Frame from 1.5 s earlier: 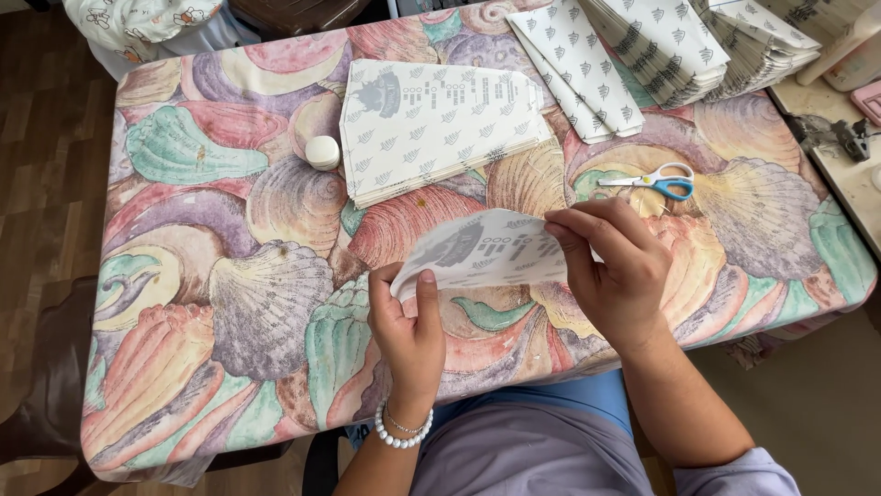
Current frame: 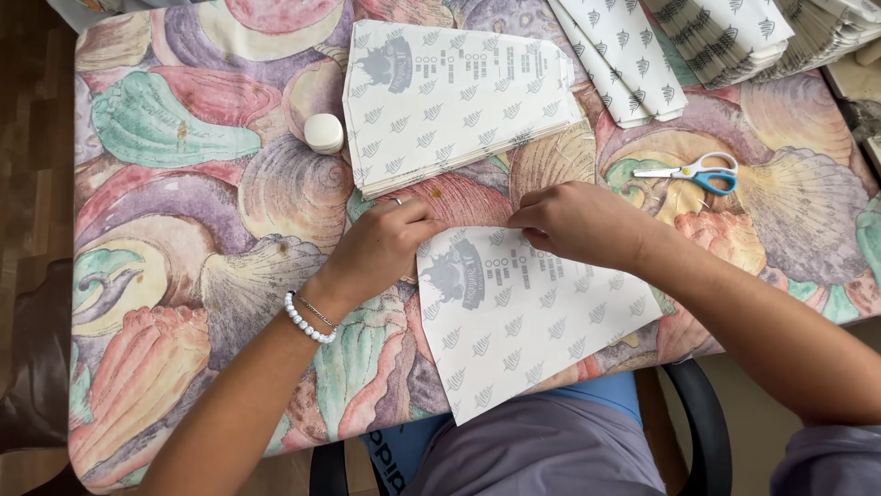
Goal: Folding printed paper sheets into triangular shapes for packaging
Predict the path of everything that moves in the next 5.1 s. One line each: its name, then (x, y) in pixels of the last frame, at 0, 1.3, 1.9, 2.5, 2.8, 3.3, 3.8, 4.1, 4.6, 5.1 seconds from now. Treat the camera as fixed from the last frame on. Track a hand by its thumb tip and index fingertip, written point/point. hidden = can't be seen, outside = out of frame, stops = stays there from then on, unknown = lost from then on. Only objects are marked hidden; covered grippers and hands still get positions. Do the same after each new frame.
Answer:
left hand: (427, 225)/(442, 234) (382, 236)/(385, 244) (464, 267)/(482, 228) (461, 276)/(491, 231) (460, 277)/(491, 233) (461, 272)/(492, 233) (497, 265)/(497, 242) (510, 268)/(521, 233) (519, 272)/(543, 233) (522, 274)/(551, 231)
right hand: (527, 235)/(519, 233) (532, 238)/(492, 244) (587, 220)/(562, 237) (613, 248)/(590, 240) (616, 249)/(575, 239) (619, 253)/(546, 228) (597, 245)/(535, 233) (596, 248)/(549, 235) (612, 238)/(626, 244) (618, 240)/(629, 251)

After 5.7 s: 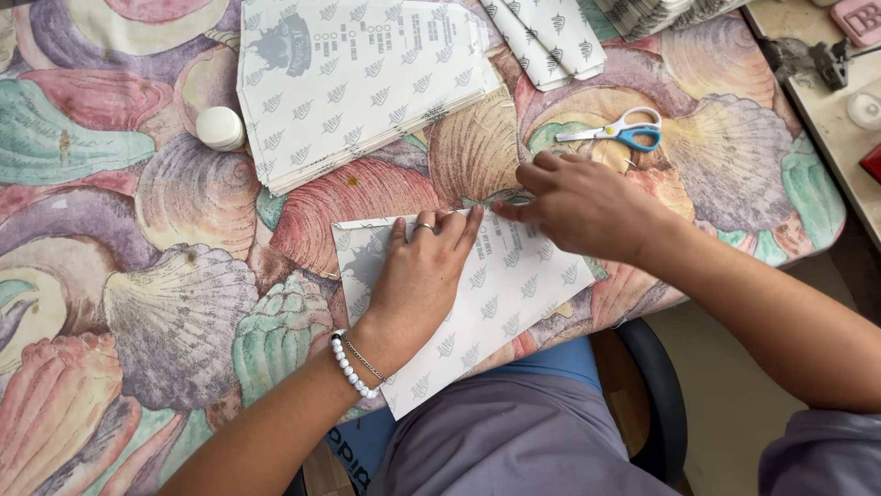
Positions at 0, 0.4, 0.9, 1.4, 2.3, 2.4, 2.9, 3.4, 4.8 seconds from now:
white printed paper sheet: (463, 292) (467, 289) (464, 288) (460, 283) (535, 415) (590, 428) (530, 298) (488, 242) (477, 227)
left hand: (448, 257)/(475, 211) (451, 255)/(481, 212) (445, 238)/(466, 221) (461, 222)/(475, 198) outside/(384, 336) (286, 392)/(289, 337) (406, 297)/(405, 256) (369, 273)/(374, 263) (348, 278)/(348, 268)
right hand: (533, 213)/(502, 212) (632, 187)/(582, 187) (588, 217)/(552, 206) (608, 217)/(554, 196) (665, 409)/(563, 332) (612, 341)/(516, 353) (493, 239)/(448, 256) (470, 325)/(443, 289) (581, 220)/(622, 161)

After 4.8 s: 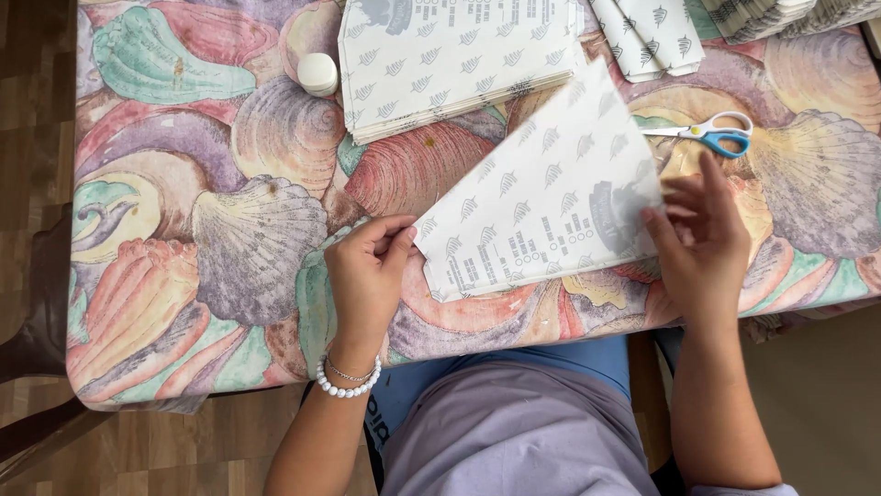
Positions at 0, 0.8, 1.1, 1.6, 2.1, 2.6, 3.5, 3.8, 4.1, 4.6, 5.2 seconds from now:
white printed paper sheet: (544, 200) (567, 231) (567, 239) (560, 238) (552, 241) (557, 243) (553, 245) (554, 244) (551, 240) (540, 248) (552, 243)
left hand: (411, 230)/(413, 221) (442, 293)/(449, 290) (445, 299)/(448, 297) (447, 302)/(446, 298) (448, 303)/(452, 302) (445, 304)/(450, 297) (441, 303)/(447, 296) (436, 303)/(435, 312) (440, 307)/(443, 304) (434, 308)/(439, 307) (451, 309)/(479, 288)
right hand: (648, 211)/(705, 154) (479, 343)/(474, 306) (486, 339)/(484, 309) (520, 281)/(510, 283) (520, 285)/(519, 287) (586, 280)/(571, 271) (597, 284)/(582, 271) (597, 281)/(579, 270) (551, 280)/(535, 245) (560, 237)/(551, 221) (588, 283)/(566, 277)

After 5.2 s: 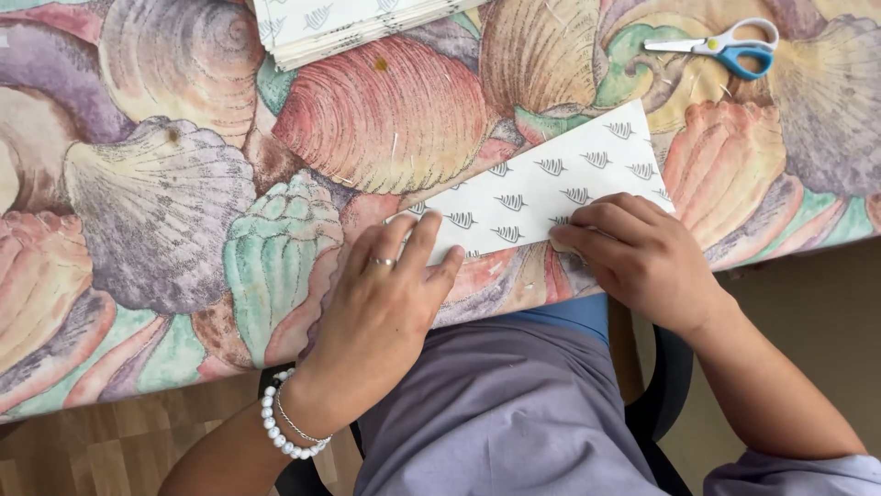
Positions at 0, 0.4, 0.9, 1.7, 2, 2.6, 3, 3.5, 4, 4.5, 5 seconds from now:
white printed paper sheet: (544, 190) (535, 194) (543, 190) (545, 188) (549, 188) (543, 186) (544, 177) (552, 186) (548, 186) (572, 195) outside
left hand: (423, 276)/(457, 249) (428, 270)/(453, 258) (434, 275)/(444, 272) (426, 283)/(481, 249) (449, 272)/(483, 245) (456, 256)/(492, 216) (462, 262)/(490, 220) (459, 260)/(492, 217) (470, 252)/(495, 239) (483, 258)/(483, 231) (594, 36)/outside
right hand: (584, 236)/(558, 230) (649, 215)/(618, 214) (643, 217)/(616, 221) (659, 145)/(648, 90) (615, 234)/(585, 227) (658, 225)/(618, 211) (520, 240)/(499, 169) (660, 116)/(644, 101) (665, 224)/(613, 216) (651, 242)/(683, 201) outside

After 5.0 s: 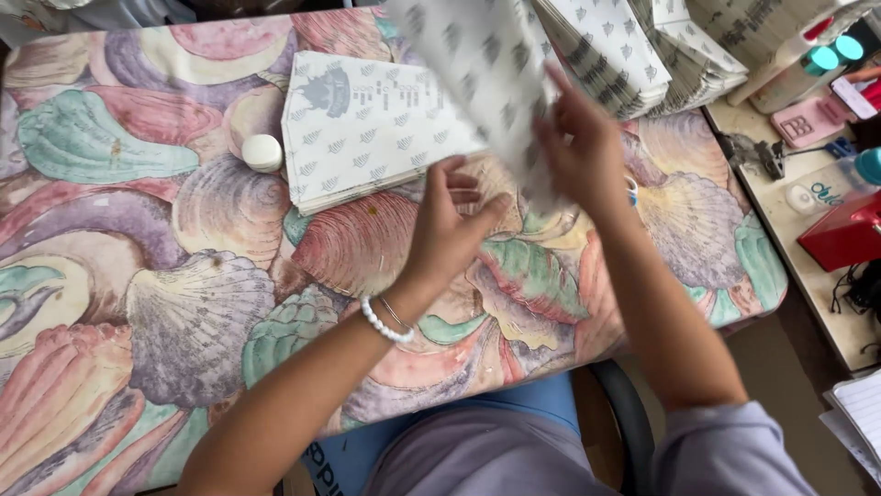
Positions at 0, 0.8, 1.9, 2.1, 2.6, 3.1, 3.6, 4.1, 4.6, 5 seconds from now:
white printed paper sheet: (485, 83) (541, 87) stops
white printed paper sheet: (379, 121) (387, 102) (394, 117) (394, 114) (397, 107) (404, 105) (388, 99) (494, 248) (480, 276) (479, 264)
left hand: (508, 200)/(462, 163) (294, 207)/(297, 163) (345, 200)/(321, 184) (355, 201)/(348, 179) (338, 180)/(339, 195) (364, 165)/(302, 93) (372, 202)/(357, 177) (229, 170)/(292, 167) (402, 286)/(407, 261) (395, 287)/(388, 267)
right hand: (535, 125)/(544, 69) (388, 159)/(365, 148) (373, 176)/(387, 165) (383, 153)/(388, 149) (384, 148)/(389, 141) (381, 151)/(384, 139) (395, 128)/(397, 122) (560, 239)/(566, 156) (609, 290)/(597, 183) (565, 280)/(619, 206)

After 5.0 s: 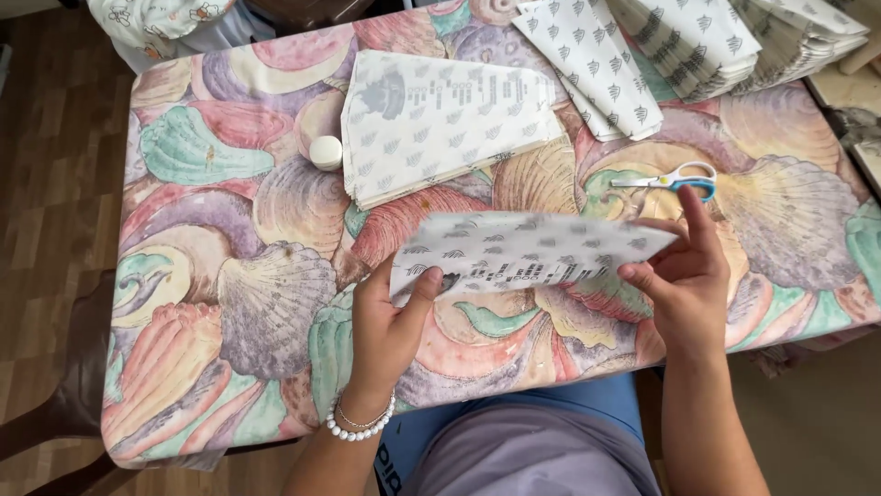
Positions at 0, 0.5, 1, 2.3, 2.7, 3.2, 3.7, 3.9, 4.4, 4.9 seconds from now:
white printed paper sheet: (526, 251) (528, 244) (520, 253) (515, 251) (513, 253) (508, 284) (524, 275) (524, 281) (507, 282) (504, 283)
left hand: (437, 270)/(432, 251) (432, 267)/(430, 265) (420, 274)/(417, 261) (417, 272)/(415, 257) (421, 273)/(414, 259) (437, 271)/(433, 241) (461, 237)/(463, 231) (455, 236)/(458, 237) (453, 244)/(461, 248) (449, 243)/(459, 243)
right hand: (620, 269)/(683, 188) (618, 255)/(683, 188) (615, 264)/(676, 203) (602, 267)/(640, 209) (593, 268)/(635, 208) (599, 293)/(630, 227) (610, 302)/(640, 236) (672, 290)/(695, 222) (691, 177)/(670, 164) (695, 208)/(676, 171)

